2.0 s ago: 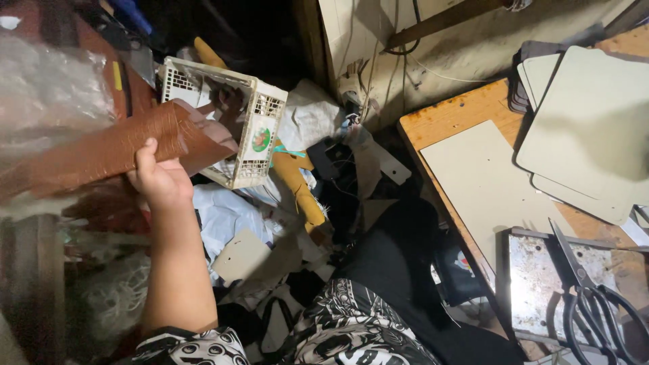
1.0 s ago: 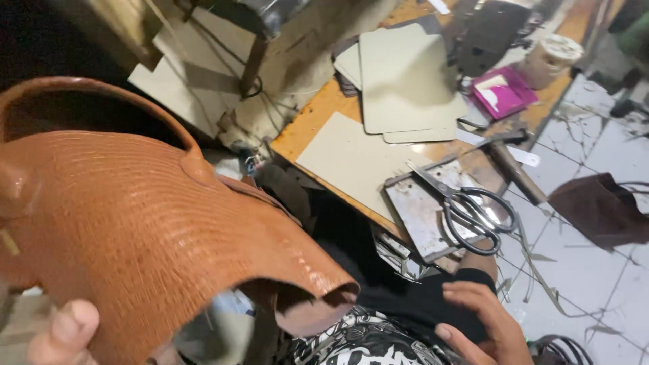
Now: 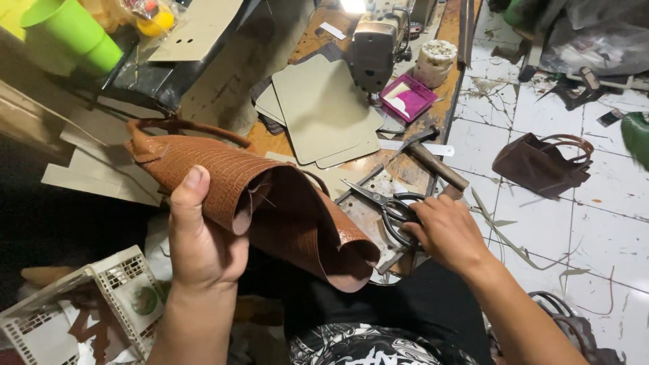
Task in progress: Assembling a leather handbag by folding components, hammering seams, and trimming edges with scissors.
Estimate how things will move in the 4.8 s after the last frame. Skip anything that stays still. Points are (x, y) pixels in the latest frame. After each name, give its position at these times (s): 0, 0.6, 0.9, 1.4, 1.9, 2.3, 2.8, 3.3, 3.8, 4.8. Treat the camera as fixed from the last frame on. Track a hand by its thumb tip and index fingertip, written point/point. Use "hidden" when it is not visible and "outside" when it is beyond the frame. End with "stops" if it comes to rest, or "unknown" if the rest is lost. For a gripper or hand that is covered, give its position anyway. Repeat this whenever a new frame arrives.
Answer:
tan crocodile-pattern leather handbag: (259, 203) (275, 190) (288, 189) (325, 178) (338, 195) (334, 205) (335, 211) (330, 217) (317, 212) (317, 210)
black-handled scissors: (390, 208) (346, 132) stops
left hand: (199, 167)/(209, 141) (236, 156)/(253, 145) (273, 150)/(285, 144) (341, 132)/(361, 137) (381, 147)/(384, 170) (383, 163)/(363, 158) (380, 223)/(383, 189) (385, 244)/(387, 222) (370, 235)/(377, 226) (371, 242)/(373, 244)
right hand: (408, 225)/(413, 205) (360, 148)/(365, 139) (365, 212)/(344, 177) (392, 228)/(384, 216) (387, 246)/(381, 237) (381, 248)/(375, 253) (400, 252)/(405, 242) (395, 257)/(405, 258) (383, 279)/(385, 250) (386, 262)/(386, 246)

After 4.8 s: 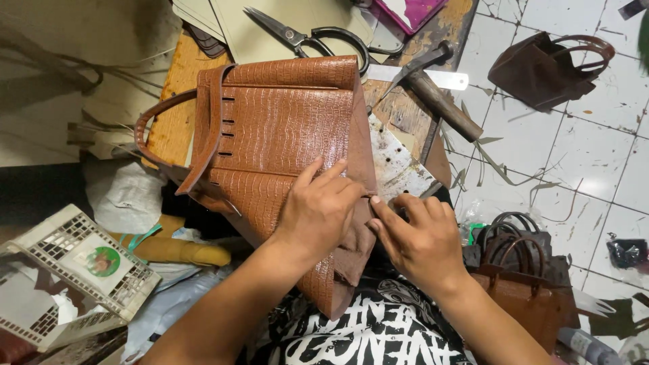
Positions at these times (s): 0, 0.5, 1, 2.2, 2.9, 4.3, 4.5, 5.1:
wooden-handled hammer: (436, 95) (436, 95) (436, 95) (436, 95) (436, 95) (430, 87) (469, 100) (393, 215)
left hand: (356, 193)/(359, 194) (355, 196)/(360, 193) (360, 196)/(357, 191) (360, 199)/(357, 196) (357, 201)/(366, 200) (358, 204)/(369, 194) stops
right hand: (375, 218)/(374, 199) (374, 218)/(374, 198) (375, 221)/(374, 202) (383, 196)/(386, 195) (384, 194)/(388, 189) (431, 111)/(448, 88) (453, 120)/(474, 100) (414, 230)/(418, 196)

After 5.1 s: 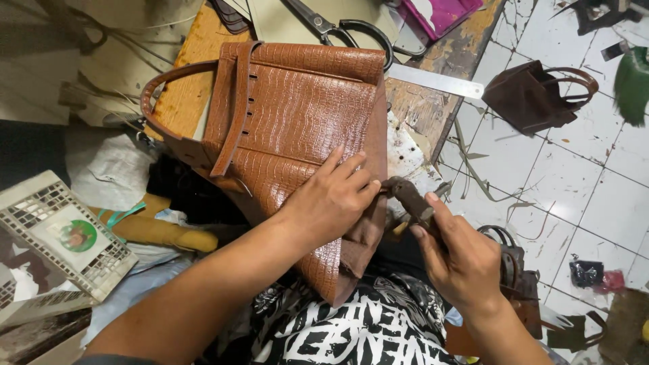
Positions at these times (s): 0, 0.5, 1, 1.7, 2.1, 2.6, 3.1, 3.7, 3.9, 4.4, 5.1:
left hand: (362, 197)/(373, 179) (360, 193)/(373, 177) (367, 185)/(370, 184) (371, 186)/(370, 184) (370, 182)/(368, 186) (361, 177)/(373, 172) (363, 179)/(370, 180) (370, 184)/(371, 179) stops
right hand: (420, 225)/(432, 192) (416, 223)/(428, 192) (414, 227)/(425, 192) (417, 226)/(431, 194) (411, 228)/(426, 190) (412, 227)/(425, 190) (414, 223)/(430, 191) (408, 222)/(418, 190) (412, 221)/(425, 189) (413, 214)/(429, 190) (413, 214)/(430, 183)

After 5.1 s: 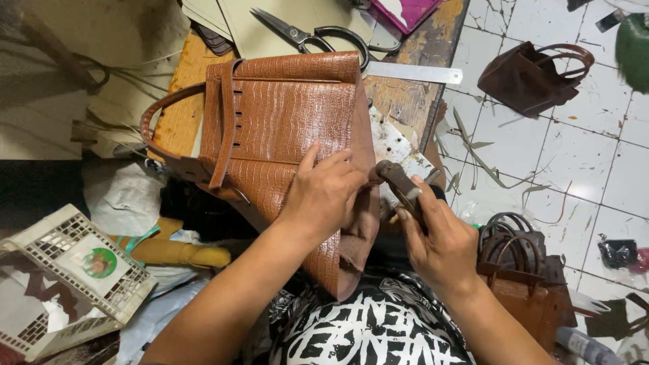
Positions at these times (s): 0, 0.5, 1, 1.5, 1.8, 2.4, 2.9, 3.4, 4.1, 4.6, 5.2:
tan crocodile-pattern leather handbag: (287, 150) (288, 150) (289, 150) (289, 148) (288, 149) (287, 156) (287, 155) (293, 152) (296, 156) (296, 164) (289, 154)
wooden-handled hammer: (404, 191) (399, 189) (395, 190) (399, 188) (408, 194) (410, 192) (414, 184) (432, 109) (420, 104) stops
left hand: (358, 182)/(364, 184) (355, 183)/(361, 184) (351, 183)/(359, 185) (353, 183)/(360, 181) (357, 182)/(360, 184) (357, 183)/(358, 180) (359, 186)/(361, 179) (364, 181)/(364, 176) (360, 198)/(367, 166) (333, 191)/(344, 148) (316, 172)/(324, 157)
right hand: (400, 208)/(412, 176) (394, 206)/(404, 175) (392, 209)/(401, 178) (395, 205)/(404, 176) (400, 210)/(411, 181) (405, 213)/(414, 185) (409, 205)/(422, 178) (431, 141)/(442, 107) (420, 133)/(430, 99) (423, 127)/(439, 98) (357, 211)/(355, 170)

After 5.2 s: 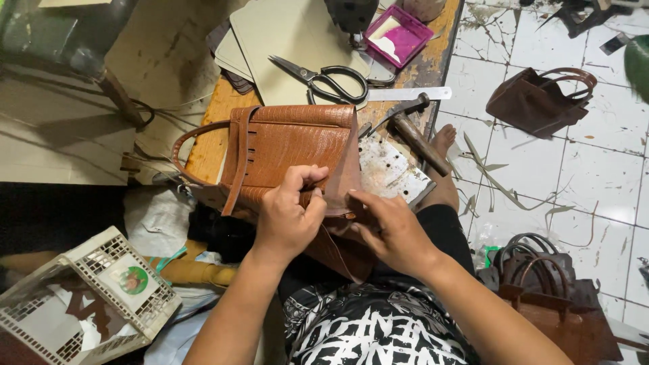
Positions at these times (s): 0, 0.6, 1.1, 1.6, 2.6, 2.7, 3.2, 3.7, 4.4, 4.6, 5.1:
tan crocodile-pattern leather handbag: (294, 177) (290, 192) (274, 202) (244, 273) (299, 240) (296, 242) (283, 242) (284, 237) (285, 231) stops
left hand: (315, 191)/(321, 178) (224, 182)/(225, 191) (146, 220)/(111, 225) (90, 178)/(68, 141) (353, 188)/(356, 180) (350, 192)/(354, 185) (341, 193)/(341, 195) (347, 197)/(348, 194) (347, 211)/(348, 206) (348, 212)/(349, 207) (347, 213)/(354, 209)
right hand: (355, 228)/(351, 190) (365, 219)/(363, 183) (386, 187)/(394, 145) (330, 238)/(315, 237) (361, 260)/(347, 256) (359, 260)/(345, 256) (353, 269)/(342, 267) (373, 222)/(371, 209) (362, 216)/(362, 203) stops

